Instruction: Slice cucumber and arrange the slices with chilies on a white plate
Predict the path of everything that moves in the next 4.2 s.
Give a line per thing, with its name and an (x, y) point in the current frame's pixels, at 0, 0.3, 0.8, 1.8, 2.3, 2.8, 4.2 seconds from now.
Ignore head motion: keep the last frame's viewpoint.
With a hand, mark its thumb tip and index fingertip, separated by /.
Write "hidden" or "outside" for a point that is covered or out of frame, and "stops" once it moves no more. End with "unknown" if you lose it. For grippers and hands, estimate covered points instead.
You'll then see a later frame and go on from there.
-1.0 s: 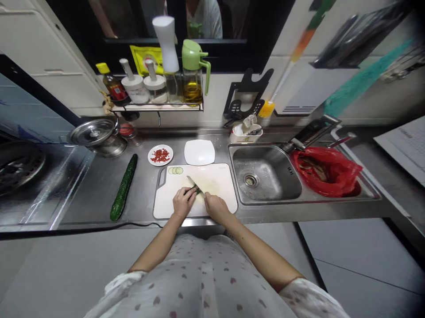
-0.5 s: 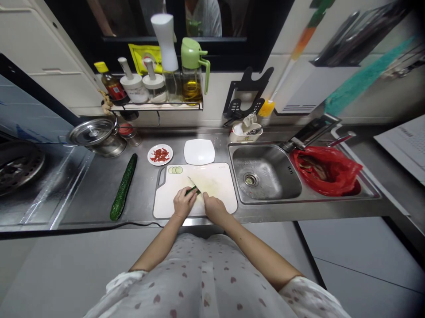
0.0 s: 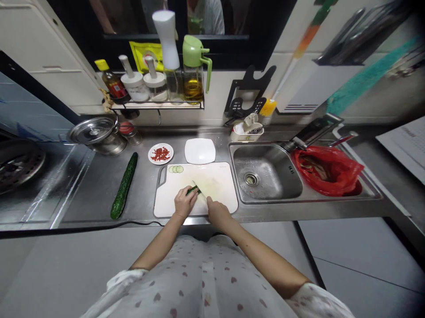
right hand: (214, 209)/(208, 203) (211, 205)/(205, 199) (208, 202)/(203, 196) (205, 200)/(201, 194) (209, 205)/(204, 200) (204, 199)/(200, 194) (205, 200)/(202, 196)

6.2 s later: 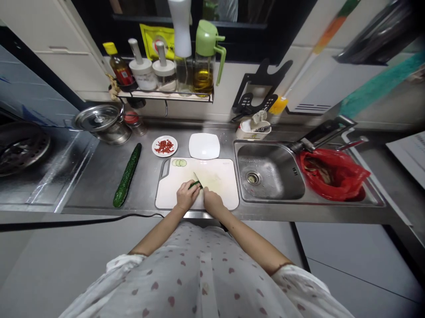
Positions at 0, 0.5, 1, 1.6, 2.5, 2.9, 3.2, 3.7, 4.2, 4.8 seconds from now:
kitchen knife with black handle: (201, 185) (200, 181) (207, 191) (206, 185) (214, 187) (214, 184) (216, 181) stops
thin cucumber slice: hidden hidden hidden (201, 181) (202, 181) (202, 176) (191, 169) (187, 163) stops
left hand: (199, 188)/(200, 185) (198, 188)/(200, 185) (199, 188)/(200, 184) (198, 188)/(198, 184) (204, 181)/(202, 177) (199, 175)/(199, 174) (188, 169)/(187, 168) (183, 165)/(181, 161) (183, 164)/(183, 164) (188, 174)/(188, 173)
right hand: (207, 196)/(204, 193) (204, 189)/(202, 186) (214, 202)/(211, 198) (215, 192)/(212, 189) (215, 190)/(211, 185) (219, 186)/(216, 181) (224, 186)/(221, 181) (224, 187)/(221, 183) (224, 187)/(222, 184) (218, 187)/(217, 188)

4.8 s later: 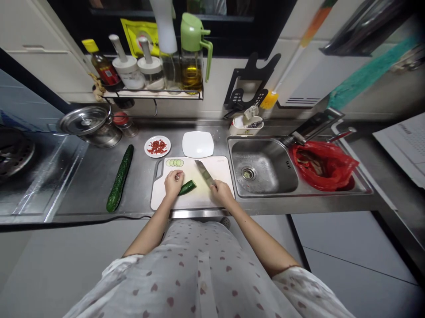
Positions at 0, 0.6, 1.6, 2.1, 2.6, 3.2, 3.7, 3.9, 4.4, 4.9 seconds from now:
kitchen knife with black handle: (208, 178) (200, 184) (199, 184) (198, 184) (201, 189) (199, 186) (196, 182) (199, 188) (195, 182) (198, 187)
left hand: (182, 174)/(182, 172) (192, 186)/(193, 183) stops
right hand: (213, 185)/(212, 186) (205, 191)/(205, 191) (205, 192)/(204, 192) (205, 193)/(204, 192) (209, 201)/(206, 198) (207, 198)/(204, 195) (204, 194)/(200, 191) (207, 200)/(203, 196) (204, 194)/(199, 191) (206, 198)/(202, 195)

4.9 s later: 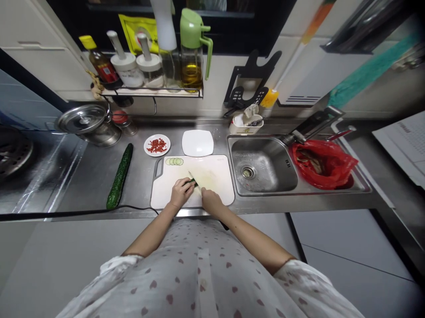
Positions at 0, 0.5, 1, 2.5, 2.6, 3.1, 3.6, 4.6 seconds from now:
kitchen knife with black handle: (198, 185) (196, 181) (196, 182) (195, 181) (196, 183) (197, 185) (195, 181) (205, 192)
right hand: (206, 197)/(202, 194) (204, 192)/(199, 190) (204, 193)/(200, 191) (202, 191)/(198, 188) (204, 194)/(200, 191) (206, 197)/(202, 194) (202, 190)/(198, 188) (214, 203)/(211, 200)

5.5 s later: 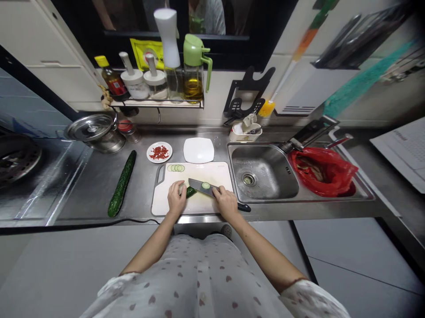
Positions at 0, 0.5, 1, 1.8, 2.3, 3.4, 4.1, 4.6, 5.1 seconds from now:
kitchen knife with black handle: (209, 190) (211, 191) (215, 188) (215, 189) (216, 188) (211, 182) (206, 184) (202, 189) (199, 189)
thin cucumber slice: (206, 185) (205, 185) (187, 172) (185, 169) stops
left hand: (184, 186)/(185, 181) (204, 183)/(204, 182) (185, 172)/(184, 171) (184, 172)/(181, 168) (184, 171)/(182, 168) (185, 180)/(185, 180) (191, 192)/(192, 189) stops
right hand: (217, 194)/(214, 190) (215, 193)/(211, 189) (224, 193)/(221, 188) (223, 195)/(221, 191) (223, 196)/(221, 192) (216, 190)/(215, 191) (210, 192)/(210, 193) (206, 196)/(206, 197) (204, 197)/(205, 199)

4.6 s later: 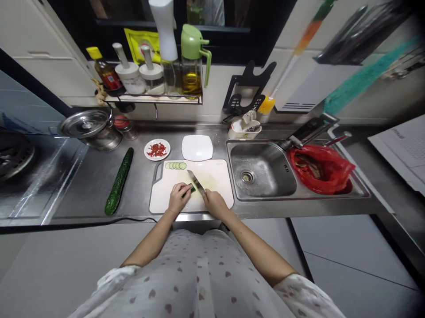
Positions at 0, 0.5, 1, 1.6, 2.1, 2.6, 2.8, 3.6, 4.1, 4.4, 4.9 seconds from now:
right hand: (204, 194)/(205, 195) (203, 195)/(203, 197) (203, 196)/(203, 197) (208, 206)/(204, 201) (205, 201)/(201, 197) (205, 202)/(201, 197) (204, 202)/(201, 197) (206, 203)/(201, 199) (202, 198)/(198, 193) stops

